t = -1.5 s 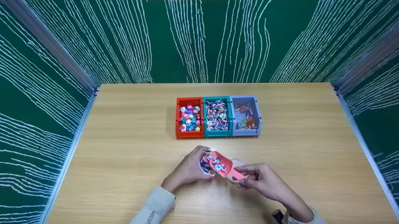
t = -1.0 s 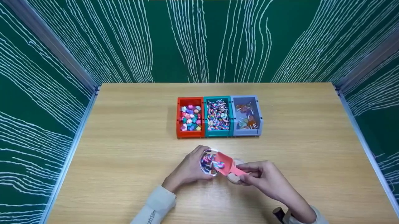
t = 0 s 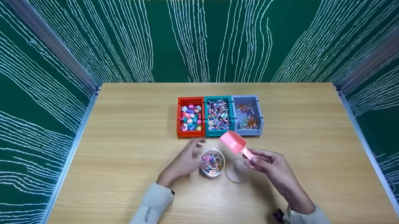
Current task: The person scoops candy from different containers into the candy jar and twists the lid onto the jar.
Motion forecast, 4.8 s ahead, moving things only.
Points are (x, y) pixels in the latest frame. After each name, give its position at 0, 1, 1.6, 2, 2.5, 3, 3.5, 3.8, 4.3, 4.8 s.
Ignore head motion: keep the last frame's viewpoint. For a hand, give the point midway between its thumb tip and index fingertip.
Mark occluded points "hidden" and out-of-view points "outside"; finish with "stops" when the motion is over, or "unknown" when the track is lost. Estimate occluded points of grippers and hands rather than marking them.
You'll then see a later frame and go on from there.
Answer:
pink plastic scoop: (236, 144) (229, 134) (226, 131) (227, 130) (225, 130) (225, 128) (221, 126) (225, 127) (220, 125) (222, 123)
left hand: (215, 148) (186, 116) stops
right hand: (257, 153) (247, 143) (244, 139) (243, 136) (236, 137) (235, 128) (228, 131) (232, 131) (230, 131) (232, 128)

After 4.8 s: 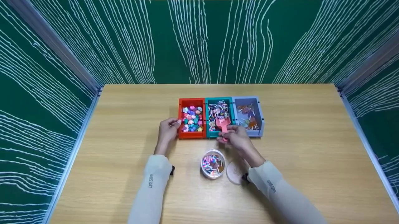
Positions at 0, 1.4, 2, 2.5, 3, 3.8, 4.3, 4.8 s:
pink plastic scoop: (223, 124) (218, 119) (218, 118) (217, 117) (218, 117) (220, 117) (224, 119) (227, 121)

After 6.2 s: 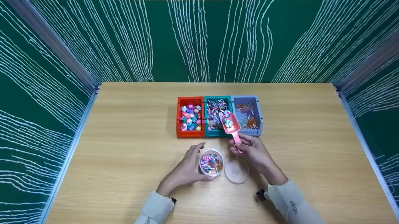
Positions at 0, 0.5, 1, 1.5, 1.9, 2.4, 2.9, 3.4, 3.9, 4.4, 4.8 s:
pink plastic scoop: (232, 126) (235, 133) (234, 151) (231, 165) (230, 166) (229, 165) (230, 163) (230, 163) (232, 156) (232, 140) (227, 132)
left hand: (217, 157) (220, 161) (220, 161) (220, 161) (220, 161) (220, 162) (220, 161) (220, 162) (220, 161) (191, 126) (185, 116)
right hand: (245, 136) (249, 145) (252, 163) (253, 173) (251, 175) (250, 172) (251, 172) (251, 172) (252, 168) (251, 154) (245, 144)

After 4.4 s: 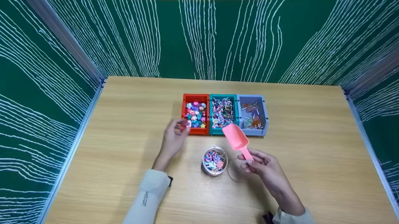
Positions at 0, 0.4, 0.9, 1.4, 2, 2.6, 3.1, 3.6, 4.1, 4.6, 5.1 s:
pink plastic scoop: (237, 139) (232, 131) (227, 127) (227, 127) (224, 123) (225, 119) (223, 120) (223, 118) (221, 116) (222, 114) (223, 113)
left hand: (196, 123) (190, 113) stops
right hand: (255, 153) (249, 143) (243, 137) (238, 132) (234, 127) (235, 125) (235, 127) (233, 125) (232, 122) (234, 121) (236, 122)

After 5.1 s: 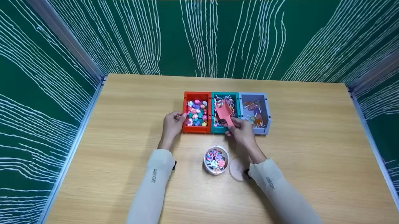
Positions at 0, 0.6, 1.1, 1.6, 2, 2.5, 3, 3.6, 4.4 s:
pink plastic scoop: (224, 111) (225, 110) (227, 119) (228, 124) (223, 117) (223, 110) (226, 111) (231, 122) (236, 142)
left hand: (193, 113) (193, 113) (194, 114) (193, 114) (193, 114) (193, 114) (193, 114) (189, 115) (224, 155)
right hand: (238, 120) (235, 114) (241, 125) (241, 128) (235, 123) (235, 118) (239, 121) (246, 133) (254, 154)

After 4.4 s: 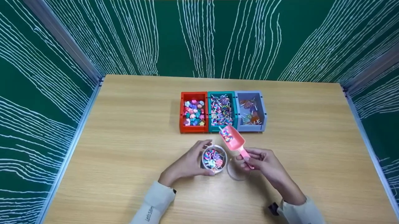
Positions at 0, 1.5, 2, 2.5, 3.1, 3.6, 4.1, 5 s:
pink plastic scoop: (234, 141) (231, 158) (232, 152) (232, 141) (223, 133) (215, 125) (205, 123) (198, 119)
left hand: (221, 154) (223, 158) (223, 157) (194, 123) (190, 114) stops
right hand: (252, 152) (252, 167) (252, 162) (251, 152) (240, 143) (232, 136) (221, 130) (210, 118)

